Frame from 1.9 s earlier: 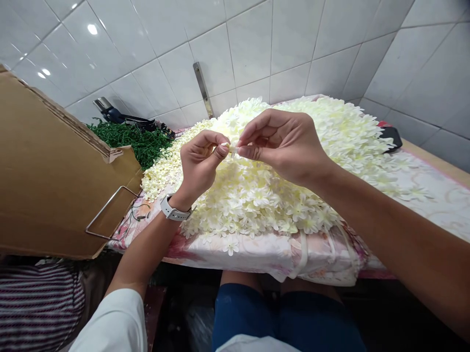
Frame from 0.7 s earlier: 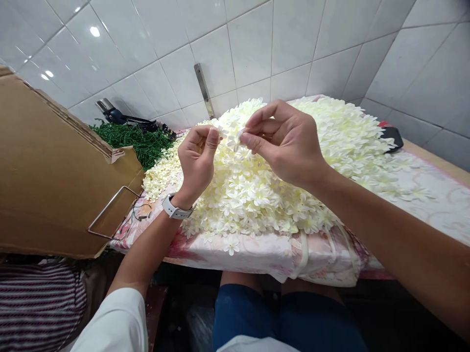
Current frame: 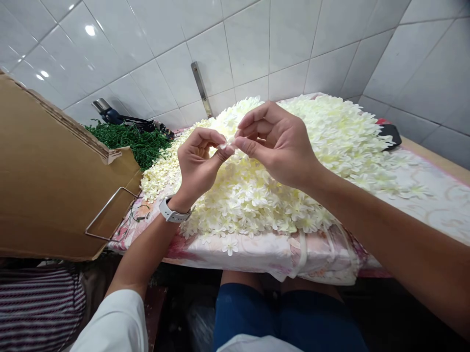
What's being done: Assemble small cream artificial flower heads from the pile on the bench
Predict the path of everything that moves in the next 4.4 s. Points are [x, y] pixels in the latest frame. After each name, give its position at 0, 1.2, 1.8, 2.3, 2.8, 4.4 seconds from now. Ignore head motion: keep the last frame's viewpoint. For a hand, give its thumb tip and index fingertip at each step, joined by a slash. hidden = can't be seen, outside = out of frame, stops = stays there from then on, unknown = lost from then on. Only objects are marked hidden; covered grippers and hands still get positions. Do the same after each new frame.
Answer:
small cream artificial flower head: [229, 144] [229, 141] [212, 125] hidden hidden hidden
left hand: [241, 158]/[226, 143] [229, 140]/[224, 144] [207, 126]/[206, 123] [157, 112]/[155, 109] [181, 165]/[182, 162] [171, 149]/[168, 156]
right hand: [228, 142]/[243, 132] [226, 144]/[238, 138] [246, 126]/[247, 127] [268, 97]/[260, 100] unknown

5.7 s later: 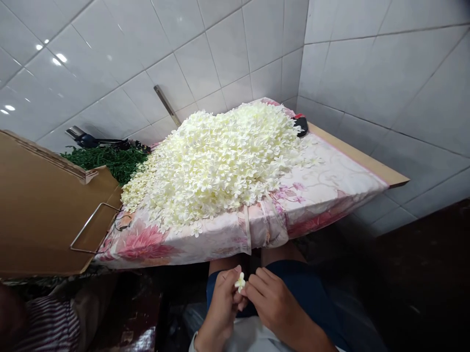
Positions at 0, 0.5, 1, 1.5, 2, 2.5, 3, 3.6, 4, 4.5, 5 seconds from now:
small cream artificial flower head: [240, 283] [240, 288] [241, 293] [244, 292] [251, 292] [247, 294] [250, 290] [249, 286] [245, 278] [238, 292] [238, 278]
left hand: [241, 264]/[236, 290] [234, 268]/[237, 295] [235, 277]/[242, 306] [239, 280]/[243, 299] [247, 294]/[246, 309] [248, 295]/[244, 295] [247, 293]/[244, 289] [240, 281]/[242, 292] [241, 278]/[241, 278] [236, 283]/[237, 293] [237, 282]/[235, 281]
right hand: [246, 284]/[248, 299] [244, 293]/[232, 283] [252, 289]/[234, 291] [250, 287]/[233, 285] [258, 291]/[253, 304] [245, 301]/[240, 299] [253, 287]/[245, 296] [246, 288]/[245, 292] [242, 282]/[245, 277] [236, 291]/[239, 301] [237, 281]/[238, 276]

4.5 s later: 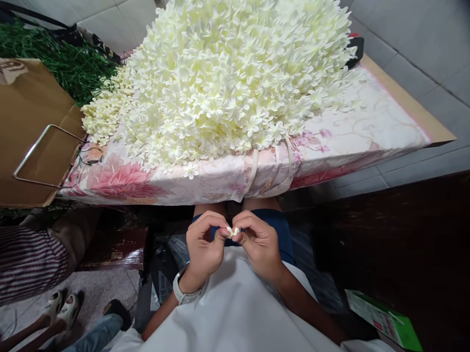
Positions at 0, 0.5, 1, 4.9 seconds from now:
small cream artificial flower head: [233, 232] [234, 220] [236, 218] hidden
left hand: [232, 224]/[230, 233] [232, 223]/[230, 222] [230, 220]/[232, 219] [238, 201]/[237, 200]
right hand: [231, 231]/[232, 239] [232, 223]/[234, 219] [238, 214]/[239, 214] [233, 197]/[232, 195]

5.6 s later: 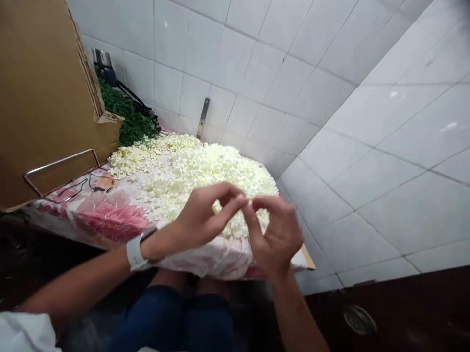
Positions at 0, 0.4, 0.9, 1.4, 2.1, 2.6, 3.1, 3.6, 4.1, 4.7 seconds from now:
small cream artificial flower head: [246, 201] [246, 92] [243, 108] [242, 113] [243, 118] [247, 115] [250, 117] [243, 122] [249, 126] [244, 114]
left hand: [246, 199]/[245, 202] [255, 74]/[249, 95] [249, 104]/[244, 112] [252, 104]/[239, 117] [253, 111]/[246, 113] [255, 111]/[252, 115] [256, 123]/[257, 116] [249, 127]/[247, 121] [254, 126]/[244, 129] [252, 108]/[242, 119]
right hand: [245, 210]/[251, 203] [246, 100]/[249, 94] [244, 111]/[243, 117] [238, 122]/[243, 122] [242, 121]/[245, 124] [244, 120]/[250, 121] [250, 117]/[246, 127] [244, 127]/[243, 132] [251, 120]/[247, 126] [246, 115]/[246, 120]

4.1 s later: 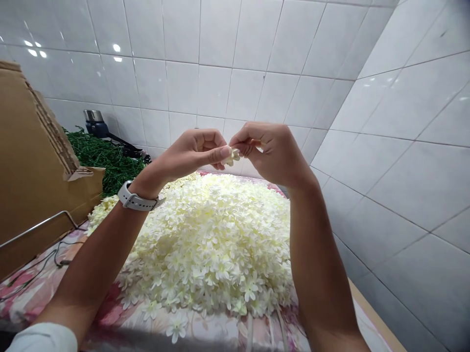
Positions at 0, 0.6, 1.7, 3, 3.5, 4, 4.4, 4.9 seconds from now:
small cream artificial flower head: [233, 155] [223, 141] [222, 137] [229, 138] [225, 133] [228, 138] [231, 126] [228, 136]
left hand: [237, 155]/[226, 159] [229, 132]/[223, 146] [228, 126]/[222, 133] [237, 133]/[239, 143] [236, 129]/[233, 137] [240, 130]/[237, 142] [236, 125]/[228, 118] [222, 125]/[228, 134]
right hand: [234, 146]/[231, 154] [226, 141]/[228, 147] [224, 132]/[225, 137] [237, 123]/[238, 140] [230, 125]/[233, 132] [230, 125]/[235, 139] [242, 116]/[241, 123] [234, 129]/[235, 125]

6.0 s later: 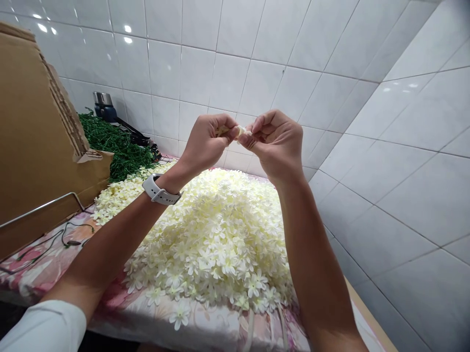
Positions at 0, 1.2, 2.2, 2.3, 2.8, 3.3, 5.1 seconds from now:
small cream artificial flower head: [242, 132] [238, 136] [235, 138] [235, 139] [239, 134] [244, 137] hidden
left hand: [243, 132]/[237, 141] [236, 131]/[232, 141] [233, 127]/[226, 143] [233, 129]/[226, 142] [237, 122]/[227, 139] [254, 128]/[235, 147] [228, 142]/[221, 155]
right hand: [233, 139]/[253, 134] [231, 137]/[243, 143] [231, 131]/[251, 132] [231, 132]/[251, 132] [232, 136]/[246, 127] [236, 133]/[251, 130] unknown

